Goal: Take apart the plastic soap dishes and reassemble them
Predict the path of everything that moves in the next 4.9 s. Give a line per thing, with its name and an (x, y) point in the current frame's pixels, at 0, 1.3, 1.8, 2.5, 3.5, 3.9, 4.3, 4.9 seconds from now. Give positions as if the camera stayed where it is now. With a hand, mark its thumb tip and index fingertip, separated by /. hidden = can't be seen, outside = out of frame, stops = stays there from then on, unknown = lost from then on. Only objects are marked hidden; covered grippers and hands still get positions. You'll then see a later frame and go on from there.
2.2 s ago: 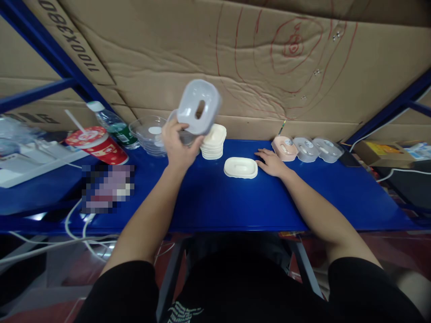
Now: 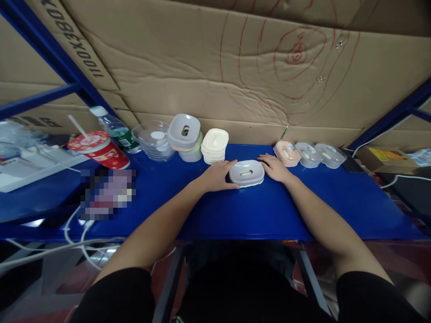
clear soap dish lid: (154, 136) (154, 136) (154, 136) (154, 136) (154, 136) (153, 135) (142, 114) (249, 174)
left hand: (239, 188)/(238, 161) (242, 187)/(240, 161) (243, 188)/(240, 162) (245, 187)/(241, 163) (137, 124)/(138, 127) (135, 136)/(130, 132) (128, 136)/(104, 118) (230, 168)/(237, 170)
right hand: (259, 162)/(255, 159) (260, 158)/(255, 159) (259, 159)/(255, 161) (262, 162)/(255, 164) (260, 163)/(253, 162) (259, 163)/(253, 162) (258, 163)/(252, 163) (263, 180)/(242, 165)

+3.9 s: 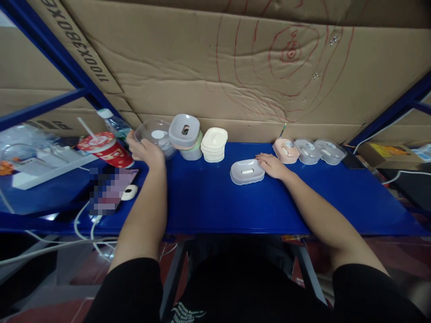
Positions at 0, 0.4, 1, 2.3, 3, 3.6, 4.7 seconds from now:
gray slotted soap dish tray: (247, 171) (247, 171) (246, 174) (244, 171) (244, 169) (245, 164) (262, 151)
clear soap dish lid: (155, 135) (142, 115) (246, 170) (245, 166) (244, 165) (245, 161) (262, 147)
left hand: (139, 136)/(134, 132) (131, 135)/(109, 119) (228, 165)/(235, 167) (237, 182)/(238, 158) (236, 180)/(236, 157) (235, 171)/(233, 155) (216, 154)/(215, 147)
right hand: (258, 160)/(252, 160) (256, 161)/(251, 160) (259, 176)/(239, 162) (252, 178)/(243, 159) (251, 179)/(243, 159) (246, 178)/(248, 152) (254, 164)/(257, 147)

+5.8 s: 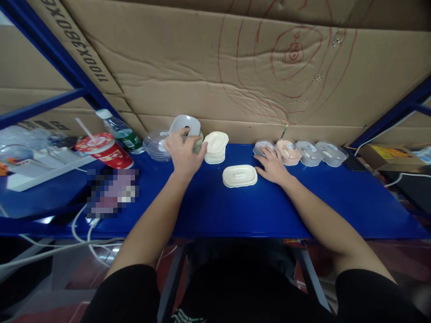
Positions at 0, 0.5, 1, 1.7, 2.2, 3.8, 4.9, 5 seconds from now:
gray slotted soap dish tray: (185, 128) (178, 121) (242, 171) (240, 174) stops
clear soap dish lid: (158, 144) (158, 144) (158, 144) (158, 144) (158, 144) (159, 142) (240, 152) (240, 163)
left hand: (206, 145)/(200, 140) (192, 139)/(177, 130) (235, 187)/(236, 170) (229, 186)/(235, 173) (191, 140)/(190, 145) (161, 135)/(161, 141) (229, 163)/(226, 156) (231, 167)/(231, 159)
right hand: (256, 167)/(254, 157) (255, 166)/(253, 156) (252, 182)/(246, 157) (245, 189)/(241, 162) (246, 188)/(241, 162) (246, 186)/(241, 161) (247, 178)/(258, 141) (247, 179)/(255, 143)

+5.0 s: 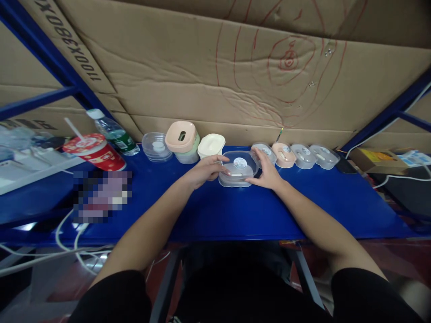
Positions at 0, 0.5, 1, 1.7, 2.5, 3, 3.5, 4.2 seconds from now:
gray slotted soap dish tray: (235, 177) (235, 176) (236, 168) (238, 167) (236, 164) (238, 159) (242, 155) (243, 155)
clear soap dish lid: (237, 166) (235, 172) (236, 164) (238, 163) (236, 160) (238, 156) (242, 152) (243, 152)
cream soap dish base: (211, 145) (211, 145) (211, 145) (211, 145) (211, 145) (211, 145) (211, 145) (222, 142)
left hand: (228, 170)/(228, 162) (226, 175)/(226, 169) (228, 172)/(225, 169) (232, 176)/(227, 167) (229, 176)/(225, 176) (235, 178)/(227, 153) (232, 172)/(230, 157) (218, 160)/(218, 155)
right hand: (244, 182)/(252, 146) (243, 189)/(239, 162) (245, 174)/(241, 157) (246, 171)/(244, 155) (246, 169)/(242, 158) (253, 163)/(251, 157) (247, 168)/(245, 159) (249, 165)/(252, 146)

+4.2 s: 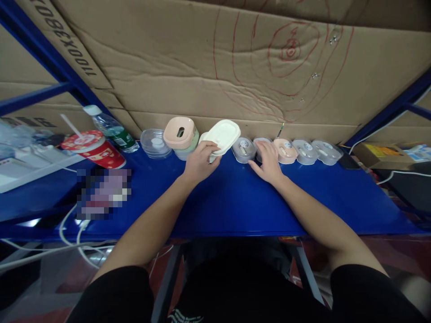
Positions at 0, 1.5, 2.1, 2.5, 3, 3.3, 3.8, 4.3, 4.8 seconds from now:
cream soap dish base: (222, 137) (236, 184) (236, 184) (235, 184) (236, 179) (236, 179) (236, 178) (237, 178) hidden
pink slotted soap dish tray: (179, 132) (205, 133) (234, 180) (234, 178) (236, 174) stops
clear soap dish lid: (156, 142) (156, 142) (156, 142) (156, 142) (156, 142) (156, 142) (156, 141) (195, 153) (237, 166)
left hand: (218, 156)/(218, 151) (201, 140)/(192, 137) (227, 180)/(231, 173) (226, 171)/(233, 167) (190, 137)/(190, 138) (157, 143)/(155, 139) (161, 142)/(155, 141) unknown
right hand: (249, 161)/(252, 142) (249, 164)/(249, 147) (235, 194)/(229, 167) (236, 195)/(231, 164) (238, 189)/(234, 161) (238, 189)/(234, 161) (238, 188)/(234, 160) (238, 190)/(233, 161) (241, 185)/(242, 151)

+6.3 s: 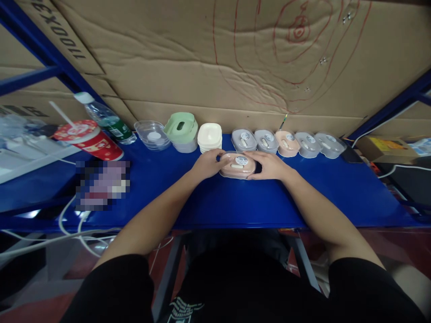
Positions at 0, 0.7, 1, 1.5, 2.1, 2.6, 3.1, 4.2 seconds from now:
pink slotted soap dish tray: (238, 166) (278, 178) (296, 171) (298, 167) (316, 168) (339, 170) hidden (343, 173)
clear soap dish lid: (238, 162) (278, 176) (296, 168) (299, 163) (316, 164) (340, 166) hidden (346, 168)
cream soap dish base: (209, 135) (209, 135) (209, 135) (209, 135) (210, 135) (210, 136) (218, 132) (241, 172)
left hand: (230, 158)/(227, 158) (230, 153)/(232, 151) (234, 161)/(235, 158) (233, 166)/(235, 161) (217, 148)/(217, 141) (213, 149)/(214, 141) (215, 146)/(212, 139) (183, 135)/(182, 135)
right hand: (247, 180)/(241, 151) (246, 181)/(252, 174) (240, 174)/(244, 171) (262, 143)/(261, 146) (302, 135)/(299, 137) (335, 134)/(333, 136) unknown

